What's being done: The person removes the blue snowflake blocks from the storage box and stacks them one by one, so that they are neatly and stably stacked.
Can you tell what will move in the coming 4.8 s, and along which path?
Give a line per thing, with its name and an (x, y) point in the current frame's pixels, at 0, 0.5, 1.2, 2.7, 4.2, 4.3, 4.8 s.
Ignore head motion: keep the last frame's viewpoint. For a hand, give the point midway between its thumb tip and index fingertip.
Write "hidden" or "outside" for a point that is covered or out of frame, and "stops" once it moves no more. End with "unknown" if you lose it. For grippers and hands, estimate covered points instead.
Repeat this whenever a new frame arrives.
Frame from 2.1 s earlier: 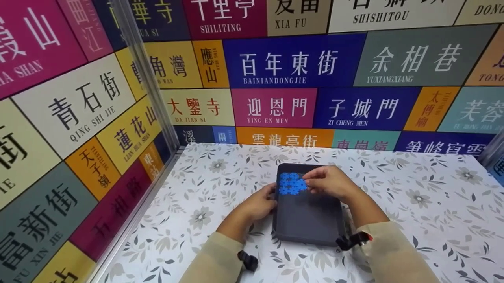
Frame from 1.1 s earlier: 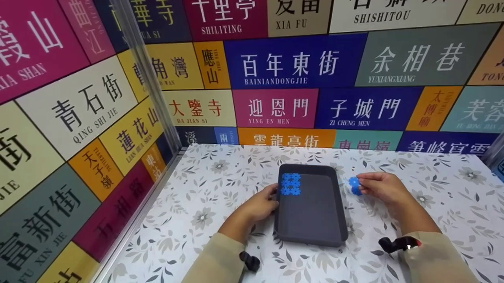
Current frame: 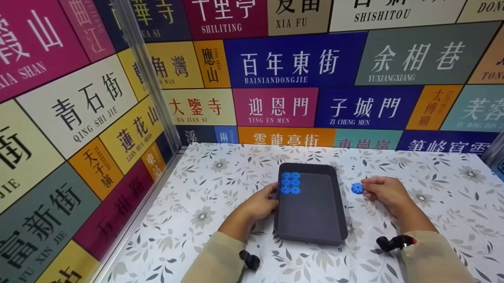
right hand: (364, 181) (365, 180) (365, 180) (312, 164) (300, 185) stops

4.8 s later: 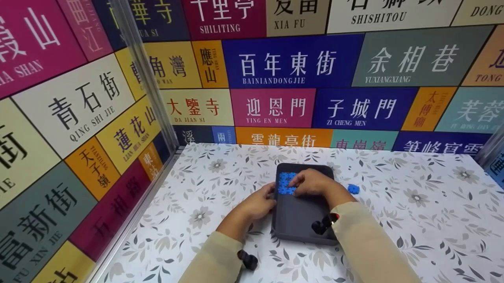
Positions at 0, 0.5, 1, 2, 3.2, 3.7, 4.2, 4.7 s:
blue snowflake block: (291, 190) (291, 188) (289, 179) (308, 171) (353, 185) stops
right hand: (297, 188) (297, 181) (296, 170) (317, 164) (360, 177) stops

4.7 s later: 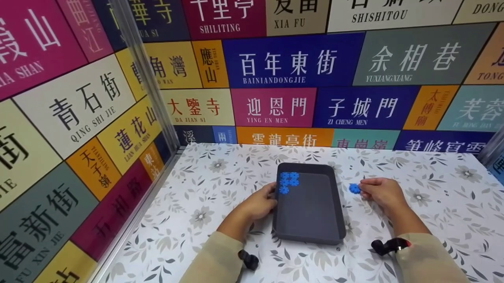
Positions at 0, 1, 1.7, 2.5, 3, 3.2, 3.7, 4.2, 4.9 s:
right hand: (363, 180) (348, 172) (319, 167) (305, 159) (300, 171) (299, 174) (298, 178) (299, 178) (297, 166)

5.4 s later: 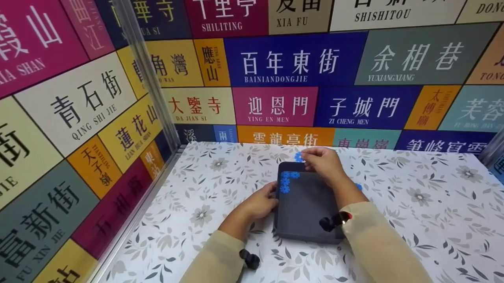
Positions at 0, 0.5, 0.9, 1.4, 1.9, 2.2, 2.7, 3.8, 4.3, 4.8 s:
blue snowflake block: (300, 157) (322, 162) (338, 165) (356, 174) (357, 184) stops
right hand: (306, 150) (328, 155) (346, 158) (362, 169) (363, 178) (363, 179) (364, 180) (365, 179) (360, 170) (343, 169)

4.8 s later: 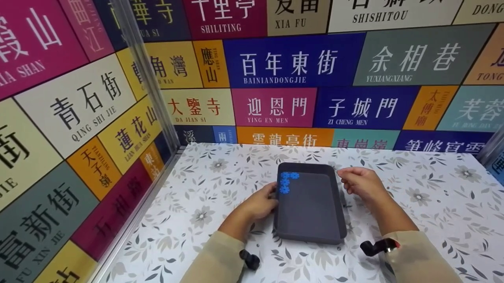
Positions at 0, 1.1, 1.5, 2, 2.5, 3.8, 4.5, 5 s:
blue snowflake block: (295, 175) (295, 175) (295, 175) (295, 175) (295, 175) (294, 176) (285, 161) (307, 157)
right hand: (342, 169) (307, 159) (308, 155) (304, 164) (301, 170) (300, 170) (291, 154) (315, 151)

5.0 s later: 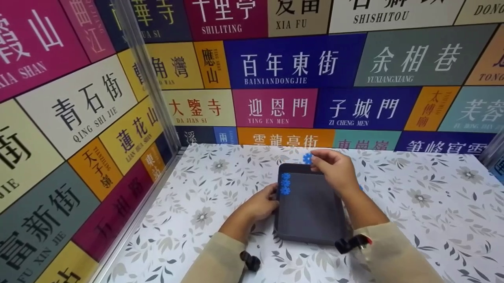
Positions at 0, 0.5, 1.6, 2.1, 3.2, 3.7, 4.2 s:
blue snowflake block: (308, 158) (336, 164) (359, 183) (358, 186) stops
right hand: (316, 151) (344, 158) (365, 176) (364, 180) (365, 182) (357, 173) (338, 173)

